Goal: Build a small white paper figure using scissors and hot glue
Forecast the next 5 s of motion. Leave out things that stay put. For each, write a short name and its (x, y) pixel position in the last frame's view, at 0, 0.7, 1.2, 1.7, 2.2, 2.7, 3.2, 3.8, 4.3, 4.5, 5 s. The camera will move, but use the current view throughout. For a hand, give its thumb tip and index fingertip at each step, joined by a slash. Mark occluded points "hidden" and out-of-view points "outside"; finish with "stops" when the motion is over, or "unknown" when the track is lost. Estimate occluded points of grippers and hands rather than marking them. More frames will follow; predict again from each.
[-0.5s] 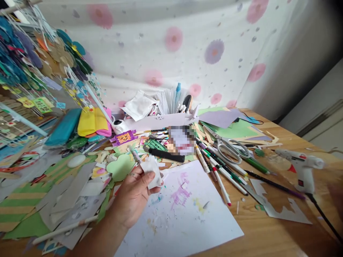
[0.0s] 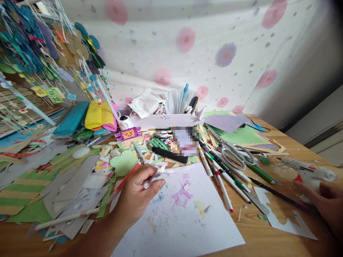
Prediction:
small white paper figure: (159, 175) (158, 180) (156, 181) (156, 179) (154, 180) (155, 176) (155, 176) (158, 176) (157, 168) (156, 166) (162, 176)
white hot glue gun: (278, 186) (231, 205) (210, 213) (209, 212) (205, 217) (207, 210) (206, 210) (243, 202) (249, 168) (251, 168) (273, 171)
left hand: (162, 179)/(155, 184) (159, 179)/(163, 178) (155, 181)/(160, 181) (156, 180)/(159, 182) (157, 179)/(160, 181) (156, 178)/(152, 183) (155, 178)/(151, 184) (160, 177)/(152, 183) (160, 172)/(157, 170) (159, 172)/(155, 173) (162, 179)/(156, 181)

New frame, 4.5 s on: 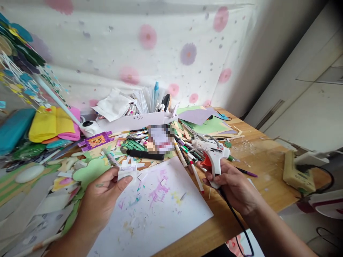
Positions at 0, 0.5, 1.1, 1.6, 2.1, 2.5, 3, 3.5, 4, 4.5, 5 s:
small white paper figure: (128, 170) (134, 179) (135, 180) (132, 182) (133, 182) (133, 183) (137, 189) (139, 189) (136, 181) (133, 179) (132, 178)
white hot glue gun: (214, 154) (230, 152) (255, 150) stops
left hand: (131, 176)/(127, 178) (134, 182)/(128, 185) (137, 184)/(137, 183) (140, 183)/(135, 189) (134, 180)/(132, 187) (134, 181)/(134, 182) (134, 178)/(134, 187) (137, 179)/(139, 183) (138, 183)/(138, 181) (134, 181)/(134, 181) (134, 181)/(133, 184)

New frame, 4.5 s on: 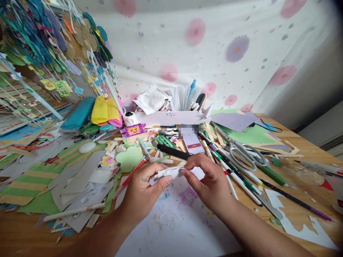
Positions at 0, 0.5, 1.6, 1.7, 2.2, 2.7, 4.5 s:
left hand: (169, 176)/(168, 175) (169, 176)/(168, 178) (171, 175)/(170, 183) (171, 175)/(169, 186) (177, 177)/(178, 168) (172, 171)/(172, 169) (167, 175)/(169, 170)
right hand: (183, 170)/(186, 174) (188, 176)/(184, 178) (175, 177)/(173, 174) (176, 174)/(178, 181) (180, 165)/(183, 174) (186, 168)/(185, 173) unknown

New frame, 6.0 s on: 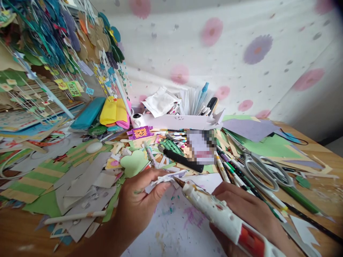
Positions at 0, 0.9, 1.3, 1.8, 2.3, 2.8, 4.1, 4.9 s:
small white paper figure: (165, 179) (167, 181) (168, 182) (166, 178) (166, 179) (166, 177) (165, 171) (173, 178)
white hot glue gun: (228, 221) (230, 226) (224, 226) (235, 214) (225, 220) (232, 213) (246, 209) outside
left hand: (164, 181)/(169, 175) (169, 182)/(175, 175) (172, 181)/(178, 175) (167, 180)/(169, 176) (166, 180)/(172, 174) (164, 180)/(167, 174) (163, 171)/(166, 169) unknown
right hand: (215, 219)/(217, 230) (220, 228)/(221, 231) (217, 232)/(219, 236) (224, 220)/(220, 224) (217, 224)/(225, 230) (219, 216)/(224, 222) (230, 210)/(231, 218) outside

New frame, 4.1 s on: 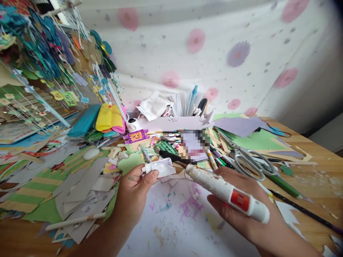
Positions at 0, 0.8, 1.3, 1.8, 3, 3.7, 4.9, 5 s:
small white paper figure: (160, 168) (167, 174) (172, 177) (176, 185) (176, 191) (177, 197) (173, 188) (176, 187)
white hot glue gun: (228, 193) outside stops
right hand: (216, 196)/(216, 202) outside (179, 193)/(184, 176) (184, 180)/(189, 190) (179, 186)/(183, 194) (177, 188)/(183, 196) (181, 181)/(184, 187) (180, 185)/(186, 189)

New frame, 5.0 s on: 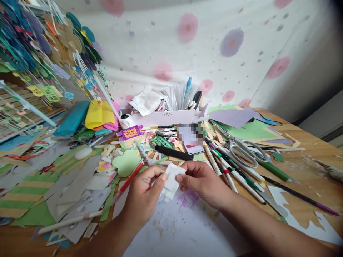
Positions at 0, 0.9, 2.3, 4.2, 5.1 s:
small white paper figure: (171, 181) (170, 179) (171, 181) (159, 169) (183, 211)
left hand: (165, 174)/(164, 185) (170, 184)/(161, 194) (174, 183)/(170, 191) (157, 162)/(153, 173) (180, 201)/(188, 206)
right hand: (174, 178)/(181, 182) (182, 184)/(176, 184) (178, 188)/(172, 189) unknown

